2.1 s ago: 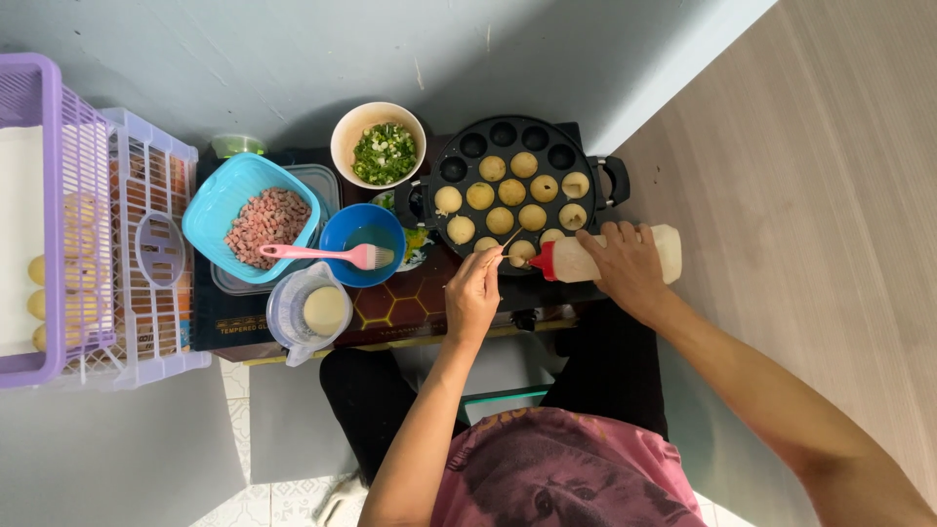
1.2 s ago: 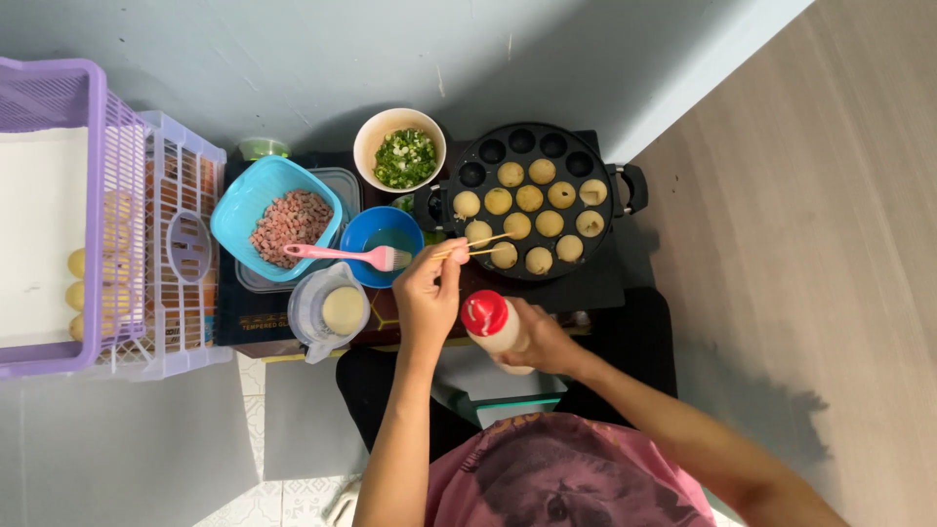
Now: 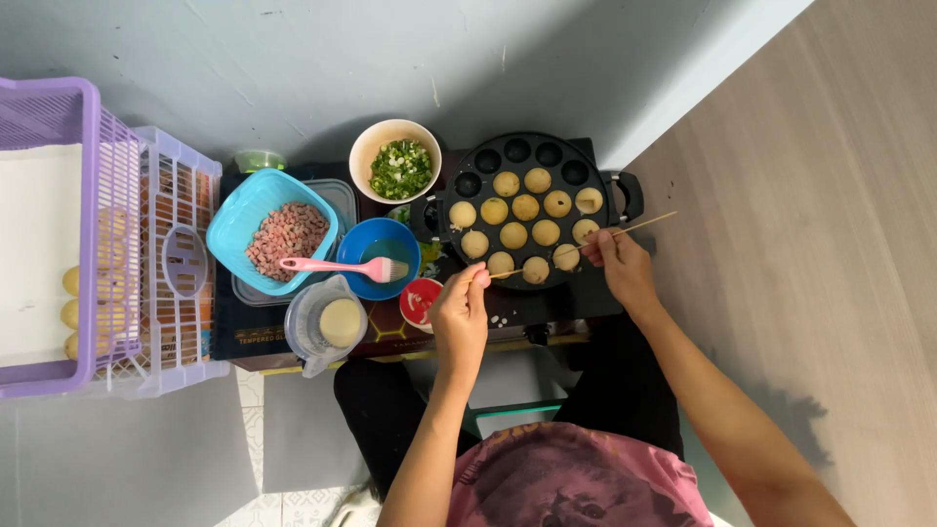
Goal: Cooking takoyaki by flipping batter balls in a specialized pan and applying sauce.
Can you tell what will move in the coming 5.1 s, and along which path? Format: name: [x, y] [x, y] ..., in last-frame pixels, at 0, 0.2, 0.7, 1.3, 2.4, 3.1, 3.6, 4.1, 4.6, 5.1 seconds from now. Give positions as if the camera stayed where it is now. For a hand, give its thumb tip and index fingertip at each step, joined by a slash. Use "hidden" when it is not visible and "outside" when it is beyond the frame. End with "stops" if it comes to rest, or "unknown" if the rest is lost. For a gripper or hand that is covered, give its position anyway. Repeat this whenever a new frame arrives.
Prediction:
bamboo skewer: [485, 278] [486, 290] [494, 281] [493, 285] [483, 284] [490, 283] [482, 280] [493, 282] [518, 276] [517, 271]
bamboo skewer: [618, 233] [613, 235] [612, 240] [618, 241] [585, 305] [603, 283] [608, 286] [640, 281] [638, 254] [647, 256]
left hand: [482, 272]/[486, 264] [481, 286]/[485, 280] [495, 278]/[498, 269] [492, 280]/[494, 274] [480, 279]/[482, 271] [492, 278]/[492, 271] [477, 274]/[478, 268] [488, 280]/[489, 270] [523, 272]/[526, 264] [520, 265]/[521, 257]
right hand: [603, 230]/[587, 242] [599, 233]/[583, 244] [600, 236]/[582, 246] [606, 237]/[588, 247] [580, 298]/[559, 293] [599, 273]/[575, 272] [604, 275]/[581, 274] [643, 274]/[623, 269] [643, 244]/[621, 251] [656, 246]/[632, 253]

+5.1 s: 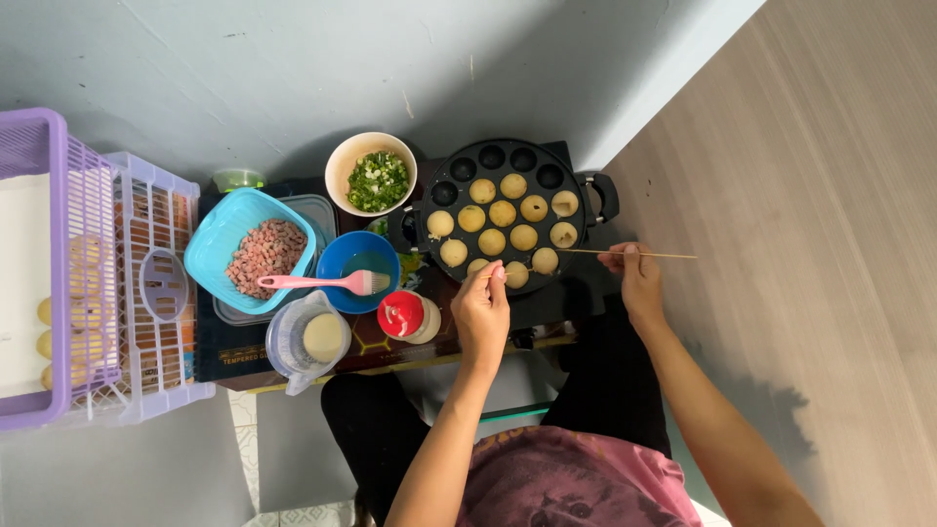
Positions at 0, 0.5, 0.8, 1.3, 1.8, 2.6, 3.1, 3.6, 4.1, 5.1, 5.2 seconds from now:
bamboo skewer: [495, 275] [493, 266] [495, 262] [492, 280] [499, 273] [502, 275] [493, 271] [495, 277] [493, 267] [522, 229] [521, 229]
bamboo skewer: [625, 253] [617, 241] [621, 248] [600, 229] [609, 234] [617, 222] [625, 232] [619, 244] [649, 240] [639, 217] [636, 220]
left hand: [497, 269]/[498, 262] [498, 261]/[498, 257] [497, 259]/[499, 253] [489, 271]/[491, 265] [498, 270]/[501, 262] [502, 272]/[503, 264] [485, 268]/[487, 262] [489, 274]/[491, 265] [486, 266]/[488, 257] [528, 226]/[529, 220] [522, 225]/[525, 221]
right hand: [634, 243]/[611, 252] [619, 233]/[599, 243] [625, 237]/[604, 249] [598, 218]/[582, 233] [604, 223]/[589, 238] [611, 211]/[594, 230] [622, 221]/[603, 237] [622, 234]/[606, 246] [663, 232]/[641, 240] [638, 209]/[619, 219] [640, 209]/[619, 221]

